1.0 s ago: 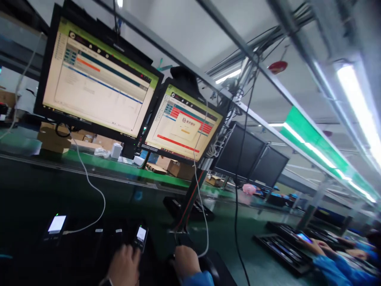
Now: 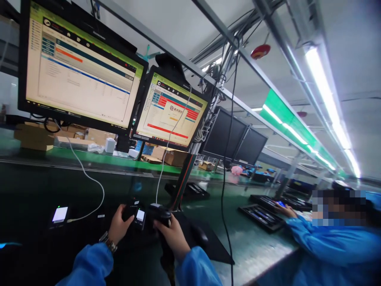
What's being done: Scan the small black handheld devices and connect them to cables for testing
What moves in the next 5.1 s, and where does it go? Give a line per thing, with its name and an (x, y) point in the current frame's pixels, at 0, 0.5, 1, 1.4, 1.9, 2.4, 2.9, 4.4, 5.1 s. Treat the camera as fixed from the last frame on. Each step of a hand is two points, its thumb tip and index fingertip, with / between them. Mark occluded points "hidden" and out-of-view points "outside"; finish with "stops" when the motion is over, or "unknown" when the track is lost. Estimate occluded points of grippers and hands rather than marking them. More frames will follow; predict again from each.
small black handheld device: (60, 216) (60, 216) (60, 216) (60, 216) (60, 216) (60, 216) (60, 216) (60, 216) (54, 243)
small black handheld device: (130, 211) (129, 214) (135, 208) (136, 210) (137, 213) (135, 210) (136, 210) hidden (116, 215)
black barcode scanner: (160, 215) (166, 211) (166, 217) (167, 222) (167, 229) hidden hidden hidden hidden
black barcode scanner with blue light: (5, 250) (5, 250) (5, 250) (5, 250) (5, 250) (5, 250) (5, 250) (5, 250) outside
white cable: (92, 179) (92, 179) (92, 179) (92, 179) (92, 179) (92, 179) (92, 179) (88, 183) (84, 190)
white cable: (164, 159) (177, 154) (186, 157) (167, 158) (170, 154) (179, 157) (176, 157) (167, 149) (167, 149)
left hand: (133, 214)/(129, 207) (129, 208)/(129, 207) (137, 211)/(134, 200) (134, 209)/(133, 200) (134, 212)/(133, 204) (141, 215)/(133, 201) (142, 218)/(133, 201) unknown
right hand: (155, 220)/(157, 214) (165, 218)/(175, 205) (157, 212)/(158, 215) (141, 220)/(139, 215) (141, 223)/(137, 218) (145, 215)/(140, 221) (145, 221)/(140, 226) (76, 225)/(73, 225) (70, 244)/(71, 246)

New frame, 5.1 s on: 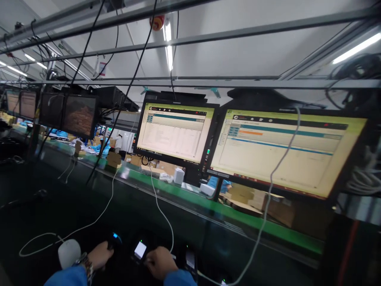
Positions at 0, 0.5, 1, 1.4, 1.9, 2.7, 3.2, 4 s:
black barcode scanner with blue light: (115, 241) (155, 240) (170, 240) (174, 239) (175, 241) (172, 240) (126, 225) (123, 234)
white cable: (162, 213) (180, 211) (185, 213) (190, 214) (189, 214) (180, 210) (188, 212) (180, 213)
left hand: (111, 248)/(113, 254) (149, 248)/(148, 251) (165, 246)/(163, 250) (168, 244)/(166, 248) (169, 246)/(166, 248) (170, 249)/(165, 248) (124, 229)/(121, 232) (176, 272)/(170, 267)
right hand: (148, 263)/(148, 265) (186, 247)/(180, 241) (209, 242)/(198, 235) (213, 241)/(201, 234) (212, 240)/(200, 235) (199, 241)/(189, 237) (207, 242)/(199, 237) (191, 250)/(184, 248)

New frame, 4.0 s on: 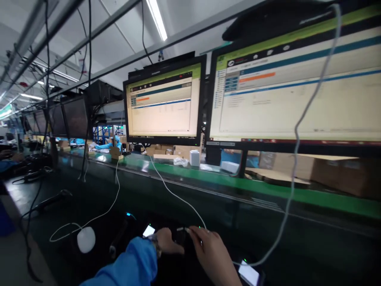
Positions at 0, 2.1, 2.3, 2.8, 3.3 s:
small black handheld device: (180, 237) (170, 234) (164, 232) (160, 228) (161, 234)
white cable: (174, 195) (174, 197) (166, 199) (170, 195) (170, 195)
left hand: (182, 252)/(177, 247) (173, 252)/(175, 238) (169, 247)/(173, 243) (165, 243)/(168, 230) (170, 252)/(167, 239)
right hand: (192, 230)/(186, 229) (179, 242)/(174, 251) (178, 240)/(171, 247) (172, 247)/(169, 250) (177, 230)/(175, 243)

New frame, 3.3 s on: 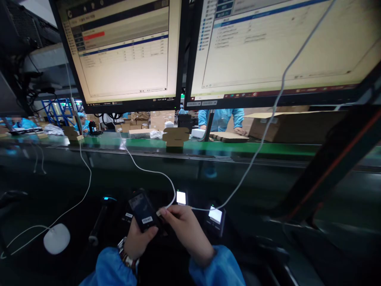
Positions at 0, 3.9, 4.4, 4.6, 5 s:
small black handheld device: (143, 211) (152, 197) stops
black barcode scanner: (271, 250) hidden hidden (260, 241) (262, 242)
white cable: (149, 171) (136, 166) stops
white cable: (271, 119) (274, 101) (269, 109) outside outside
right hand: (159, 207)/(158, 219) (198, 214)/(193, 215) (237, 227)/(235, 228) (261, 251)/(269, 251) (268, 253)/(275, 254)

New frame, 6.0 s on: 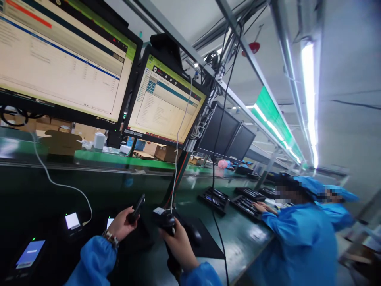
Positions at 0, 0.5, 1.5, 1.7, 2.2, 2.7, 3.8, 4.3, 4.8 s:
small black handheld device: (136, 210) (137, 212) (138, 212) (137, 212) (138, 222) (141, 213) (146, 211) (150, 213) (149, 213)
black barcode scanner: (164, 220) (167, 212) (169, 210) (169, 210) (159, 218) hidden hidden hidden hidden
white cable: (177, 155) (159, 153) (166, 152) (166, 152) (183, 153) (176, 149) (167, 145) (165, 145) (170, 144)
left hand: (133, 211)/(135, 209) (139, 219)/(139, 205) (139, 220)/(142, 207) (140, 219)/(142, 206) (138, 207)/(142, 218) (142, 210)/(138, 200) (144, 211)/(141, 203) (147, 210)/(143, 204) unknown
right hand: (160, 228)/(162, 216) (162, 217)/(164, 211) (164, 217)/(166, 209) (165, 216)/(167, 207) (158, 224)/(165, 213) (153, 218)/(150, 220) (147, 222)/(143, 215) (153, 216)/(155, 225) (157, 225)/(151, 219)

